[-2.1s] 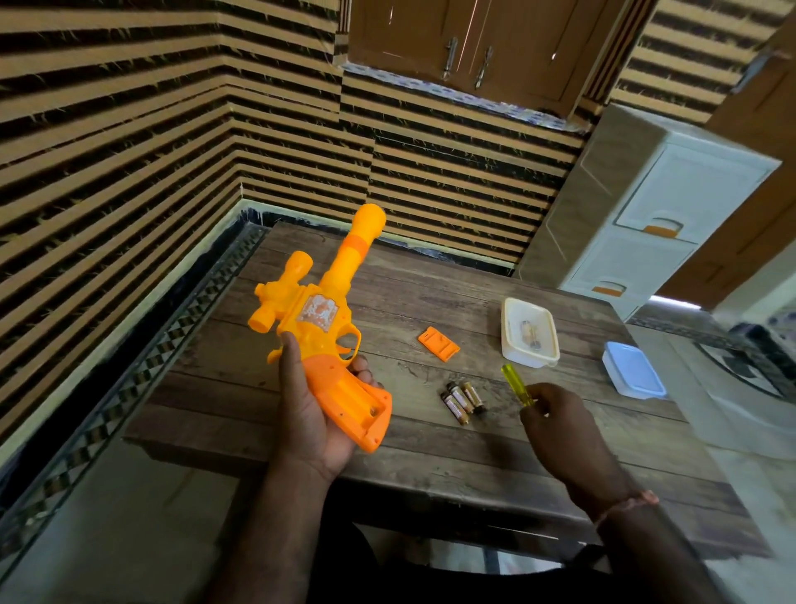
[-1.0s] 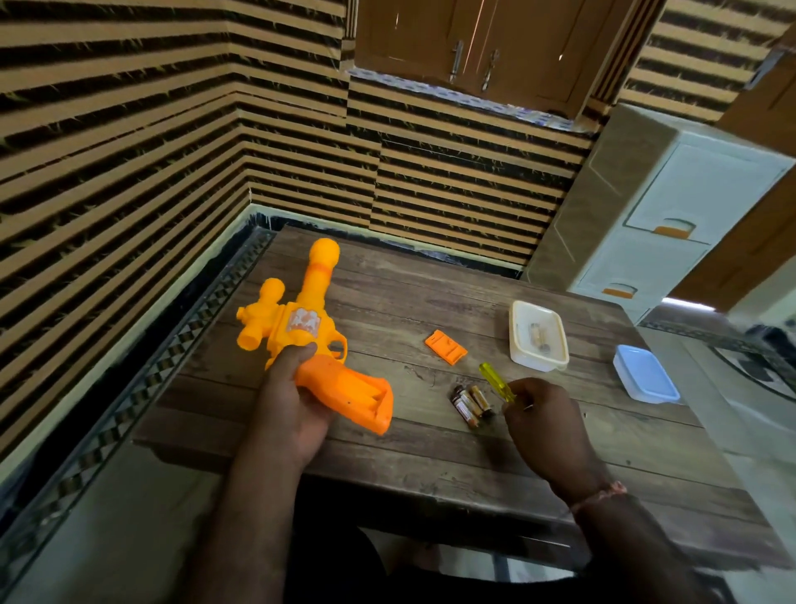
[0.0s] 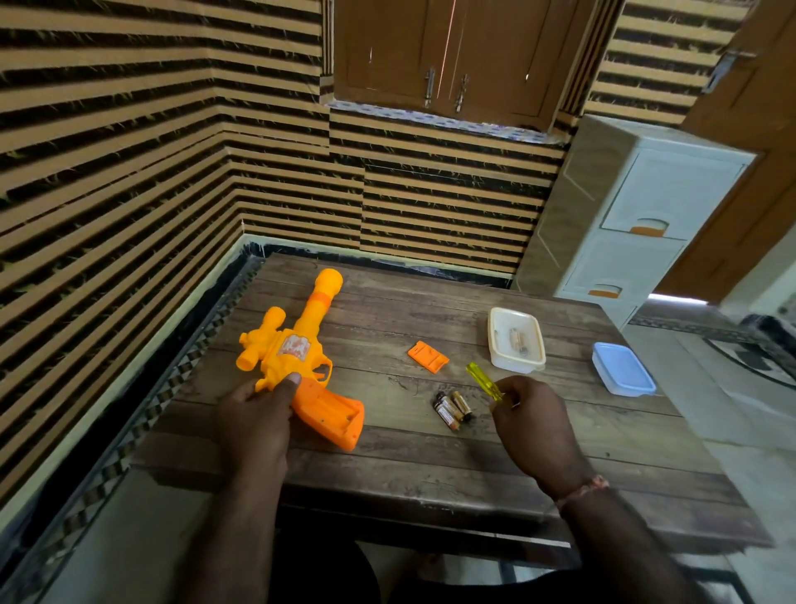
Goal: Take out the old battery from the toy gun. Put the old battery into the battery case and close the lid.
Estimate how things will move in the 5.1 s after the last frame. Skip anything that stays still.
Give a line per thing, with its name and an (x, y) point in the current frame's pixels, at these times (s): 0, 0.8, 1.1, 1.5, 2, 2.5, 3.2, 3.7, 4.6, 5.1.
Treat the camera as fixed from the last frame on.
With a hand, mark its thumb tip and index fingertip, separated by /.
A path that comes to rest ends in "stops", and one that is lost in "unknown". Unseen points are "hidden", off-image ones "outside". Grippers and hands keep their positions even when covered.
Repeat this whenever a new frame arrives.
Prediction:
yellow screwdriver: (490, 387) (466, 366) (464, 365) (465, 367) (463, 368) (461, 365) (469, 372) stops
left hand: (298, 372)/(284, 376) (382, 350)/(379, 341) (384, 358)/(385, 349) (385, 363)/(387, 353) (385, 366)/(390, 359) (384, 365)/(391, 358) (432, 375)/(441, 372) (400, 374)/(414, 362) (383, 359)/(390, 349) (376, 361)/(382, 349)
right hand: (499, 403)/(488, 393) (470, 383)/(474, 365) (479, 380)/(472, 367) (475, 380)/(471, 368) (476, 381)/(469, 370) (466, 372)/(462, 370) (518, 393)/(522, 385) (436, 400)/(455, 371) (438, 396)/(445, 384) (441, 382)/(448, 365)

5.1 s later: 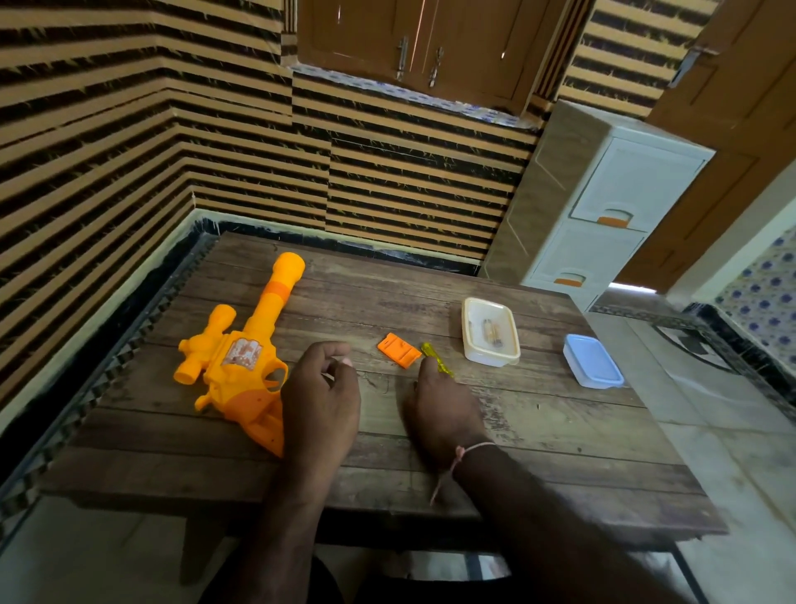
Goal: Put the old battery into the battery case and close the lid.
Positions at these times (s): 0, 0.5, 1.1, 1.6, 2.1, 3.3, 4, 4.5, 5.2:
bunch of black and gold batteries: hidden hidden hidden (447, 451) (445, 463) (441, 434) (440, 419) (436, 415) hidden
small plastic container: (592, 364) (587, 360) (596, 345) (395, 424) (379, 456) (374, 441) (371, 427) stops
blue plastic lid: (593, 359) (590, 353) (598, 341) (397, 421) (380, 454) (373, 439) (371, 425) (370, 418) (434, 415)
left hand: (344, 359)/(352, 346) (365, 358)/(375, 348) (393, 367)/(404, 358) (342, 369)/(409, 382) (355, 418)/(371, 440) (350, 397)/(374, 413) (345, 381)/(372, 392) (325, 380)/(368, 385) (324, 374)/(365, 387)
right hand: (415, 379)/(422, 360) (588, 359)/(610, 370) (615, 361)/(616, 368) (424, 444)/(456, 497) (406, 470)/(465, 502) (401, 432)/(454, 463) (402, 414)/(449, 456) (401, 405)/(440, 448) (425, 443)/(445, 433)

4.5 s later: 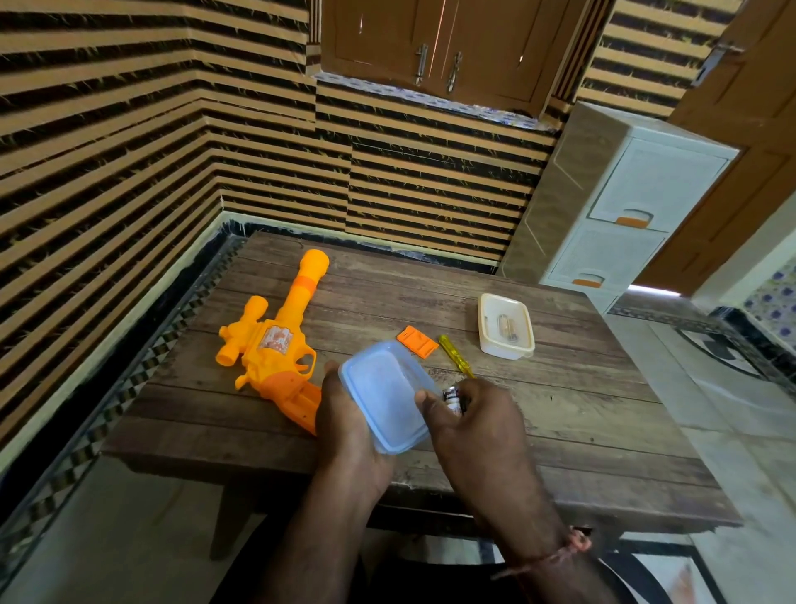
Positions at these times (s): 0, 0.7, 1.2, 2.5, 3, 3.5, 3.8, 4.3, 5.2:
bunch of black and gold batteries: (451, 399) hidden hidden hidden (393, 403) (415, 429) (427, 453) (421, 437) (552, 341)
small plastic container: (389, 400) (388, 400) (381, 373) hidden (390, 405) (412, 428) (430, 443) (436, 423) (559, 335)
blue plastic lid: (391, 396) (450, 399) (475, 408) (395, 401) (399, 402) (414, 424) (428, 440) (432, 422) (559, 331)
left hand: (349, 364)/(388, 369) (348, 357)/(386, 369) (372, 371)/(416, 373) unknown
right hand: (419, 384)/(455, 420) (441, 425)/(460, 417) (364, 363)/(386, 363) (435, 389)/(426, 383) (425, 379)/(432, 393) (435, 379)/(426, 432) (451, 380)/(433, 443) (432, 433)/(426, 425) (566, 349)/(571, 360)

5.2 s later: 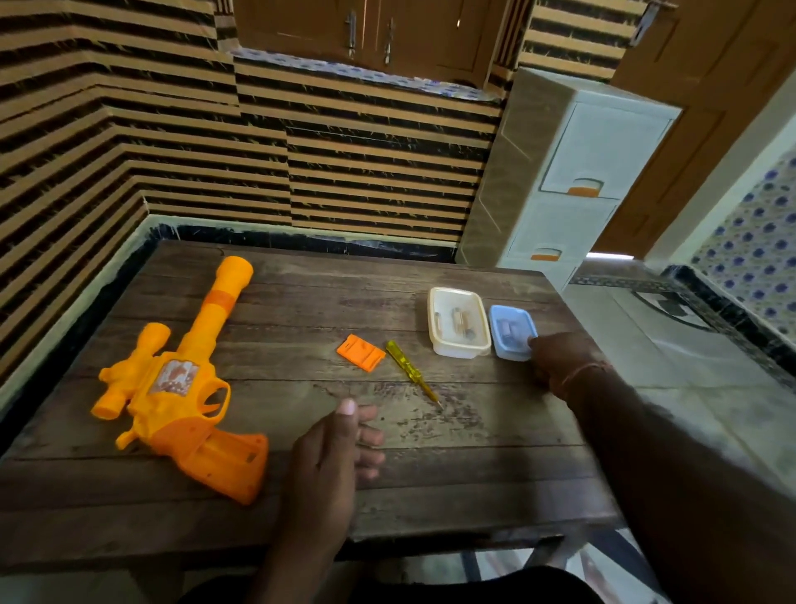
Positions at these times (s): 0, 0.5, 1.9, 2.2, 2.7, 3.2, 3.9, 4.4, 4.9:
white plastic container: (458, 325) (455, 324) (324, 481) (323, 476) (322, 463) (336, 451) (328, 446) (338, 440) (348, 428)
translucent yellow lid: (459, 318) (456, 316) (325, 474) (325, 468) (327, 455) (354, 372) (447, 331) (451, 349) (451, 349)
bunch of white and orange batteries: (460, 323) (457, 320) (321, 489) (325, 486) (316, 471) (343, 471) (330, 467) (337, 460) hidden
left hand: (343, 408)/(378, 410) (339, 407)/(375, 413) (279, 419)/(340, 412) (284, 417)/(344, 409) (279, 418)/(337, 402) (286, 417)/(340, 396) (285, 408)/(333, 396) (290, 403)/(349, 385) (299, 420)/(362, 411)
right hand: (526, 339)/(532, 352) (472, 319)/(496, 334) (359, 483)/(420, 522) (364, 469)/(424, 514) (359, 459)/(390, 503) (407, 395)/(434, 431) (445, 348)/(451, 342) (379, 376)/(380, 373) (326, 471)/(325, 454)

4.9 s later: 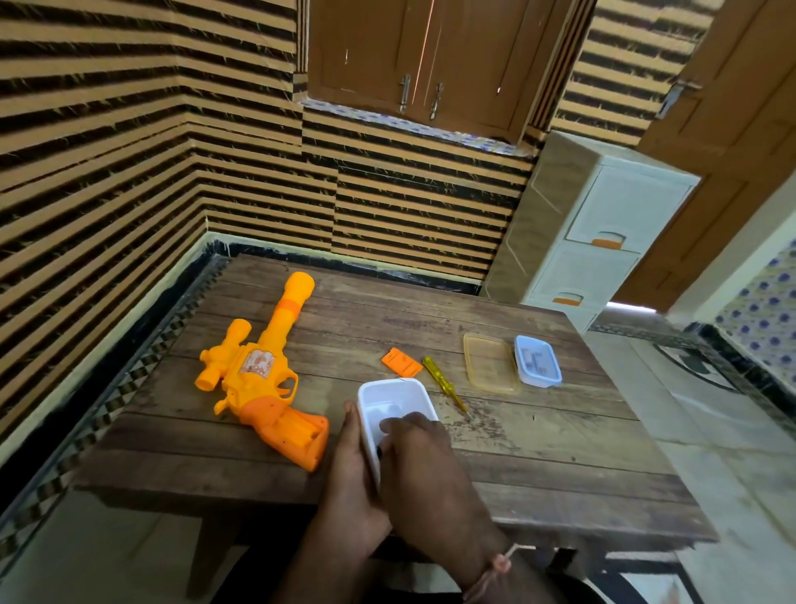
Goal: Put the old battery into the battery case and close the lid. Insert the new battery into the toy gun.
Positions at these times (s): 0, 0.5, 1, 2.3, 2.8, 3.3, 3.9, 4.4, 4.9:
white plastic container: (397, 417) (399, 419) (403, 412) (455, 325) (435, 324) stops
bunch of white and orange batteries: hidden hidden hidden hidden hidden (436, 426) (446, 470) hidden hidden
left hand: (358, 406)/(406, 407) (357, 405)/(413, 378) (360, 402)/(409, 404) (348, 379)/(391, 380) (360, 371)/(401, 382) (386, 387)/(412, 389) (436, 395)/(409, 365) (191, 388)/(219, 375) (188, 408)/(202, 391)
right hand: (386, 441)/(379, 434) (338, 449)/(370, 447) (356, 431)/(393, 452) (465, 344)/(460, 344) (434, 350)/(438, 348) (448, 366)/(447, 371) (417, 423)/(391, 413) (400, 403)/(403, 385) (296, 468)/(323, 422)

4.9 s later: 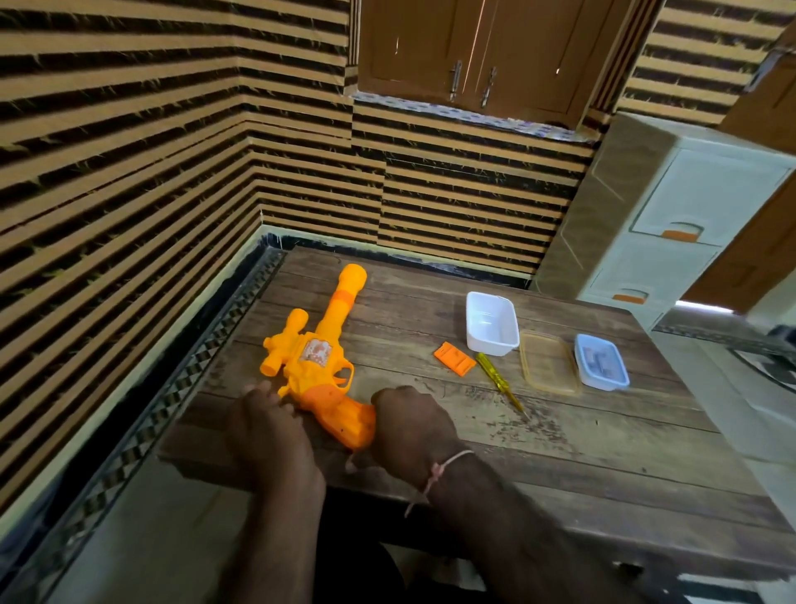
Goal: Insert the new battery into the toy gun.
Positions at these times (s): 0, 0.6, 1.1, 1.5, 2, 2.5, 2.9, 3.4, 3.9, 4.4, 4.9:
orange toy gun: (317, 360) (330, 351) (359, 351) (354, 353) (369, 352) (381, 355) stops
bunch of white and orange batteries: hidden (430, 435) (503, 455) (483, 448) (490, 476) hidden hidden hidden hidden hidden hidden
white and orange battery: hidden hidden (492, 426) (475, 407) (464, 420) (441, 416) (433, 405) (423, 417) (414, 428) hidden hidden
left hand: (254, 392)/(266, 377) (317, 355)/(374, 361) (357, 356)/(385, 353) (352, 359)/(383, 351) (371, 358)/(396, 353) (383, 356)/(418, 367) (384, 362)/(431, 370) (386, 362)/(431, 361) (385, 359)/(432, 377) (377, 358)/(420, 379) (382, 358)/(423, 377)
right hand: (353, 457)/(378, 413) (372, 475)/(386, 440) (501, 457)/(470, 393) (494, 430)/(477, 394) (464, 438)/(461, 411) (443, 413)/(433, 404) (420, 417)/(408, 391) (409, 421)/(404, 406) (419, 445)/(407, 416) (412, 454)/(395, 416) (418, 459)/(401, 425)

